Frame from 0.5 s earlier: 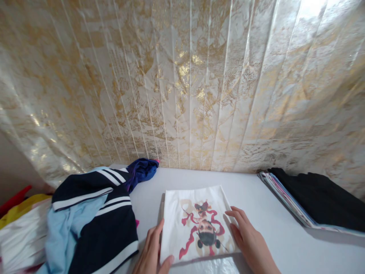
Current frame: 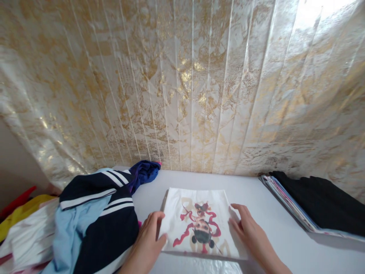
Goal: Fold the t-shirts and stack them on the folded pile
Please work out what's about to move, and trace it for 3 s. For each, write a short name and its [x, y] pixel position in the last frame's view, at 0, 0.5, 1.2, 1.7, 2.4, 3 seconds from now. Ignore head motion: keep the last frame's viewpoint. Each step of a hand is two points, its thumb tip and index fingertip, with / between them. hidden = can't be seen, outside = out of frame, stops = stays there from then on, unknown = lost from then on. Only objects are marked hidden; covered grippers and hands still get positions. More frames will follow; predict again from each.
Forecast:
right hand: [232, 217]/[230, 208] [224, 190]/[225, 181] [222, 197]/[220, 189] [237, 243]/[233, 225] [211, 246]/[203, 223] [213, 239]/[210, 218]

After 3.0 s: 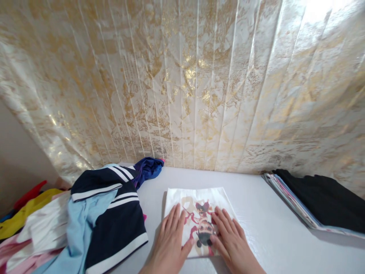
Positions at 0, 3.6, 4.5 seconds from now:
white t-shirt with cartoon print: [199, 220] [205, 218] [208, 219]
left hand: [188, 236]/[185, 210] [181, 235]/[185, 218] [226, 216]/[231, 210]
right hand: [214, 233]/[212, 213] [198, 169]/[196, 166] [223, 178]/[225, 180]

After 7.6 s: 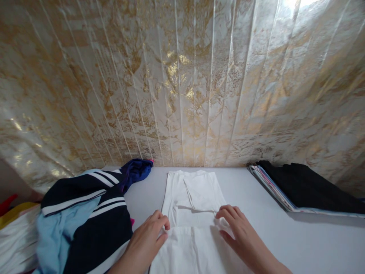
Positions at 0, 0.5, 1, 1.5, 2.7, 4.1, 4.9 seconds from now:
left hand: [161, 235]/[168, 234] [157, 245]/[166, 243] [163, 225]/[164, 231] [161, 222]/[167, 217] unknown
right hand: [225, 230]/[215, 224] [177, 235]/[172, 229] [182, 228]/[176, 227] [173, 234]/[172, 223] [207, 213]/[201, 213] [234, 236]/[237, 243] [236, 251]/[224, 221]

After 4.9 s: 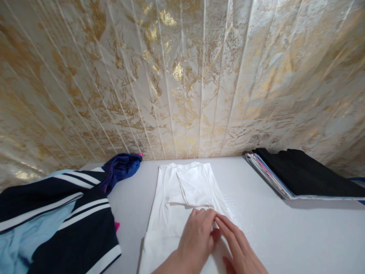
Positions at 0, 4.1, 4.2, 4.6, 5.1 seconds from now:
right hand: [234, 250]/[220, 220] [213, 199]/[209, 203] [210, 195]/[206, 196] [209, 198]/[208, 193] [214, 206]/[214, 190]

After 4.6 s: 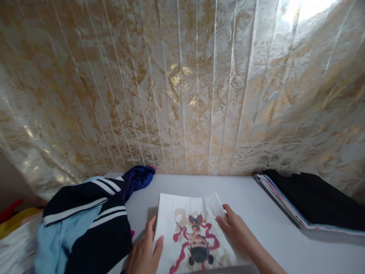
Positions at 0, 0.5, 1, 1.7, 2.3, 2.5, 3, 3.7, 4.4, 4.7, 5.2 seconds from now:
white t-shirt with cartoon print: [195, 232] [194, 236] [195, 235] [197, 236] [195, 209] [196, 201] [198, 204] stops
right hand: [218, 216]/[217, 212] [224, 224]/[224, 208] [235, 234]/[229, 221] [225, 212]/[223, 202] [219, 197]/[216, 187] [217, 189]/[215, 183] [220, 187]/[220, 189] [221, 190]/[221, 184] [202, 198]/[204, 188] [203, 197]/[204, 188] [173, 181]/[171, 181]

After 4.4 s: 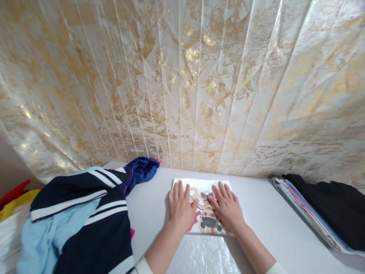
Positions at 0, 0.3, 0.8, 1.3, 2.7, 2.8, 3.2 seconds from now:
left hand: [195, 200]/[189, 186] [172, 202]/[169, 197] [168, 205]/[171, 208] [167, 204]/[174, 201] [170, 205]/[172, 214] [170, 206]/[172, 216] [169, 205]/[170, 219]
right hand: [211, 199]/[213, 187] [212, 198]/[213, 187] [179, 176]/[176, 176] [180, 176]/[179, 178] [178, 178]/[177, 180] [177, 178]/[177, 180] [175, 179]/[179, 181]

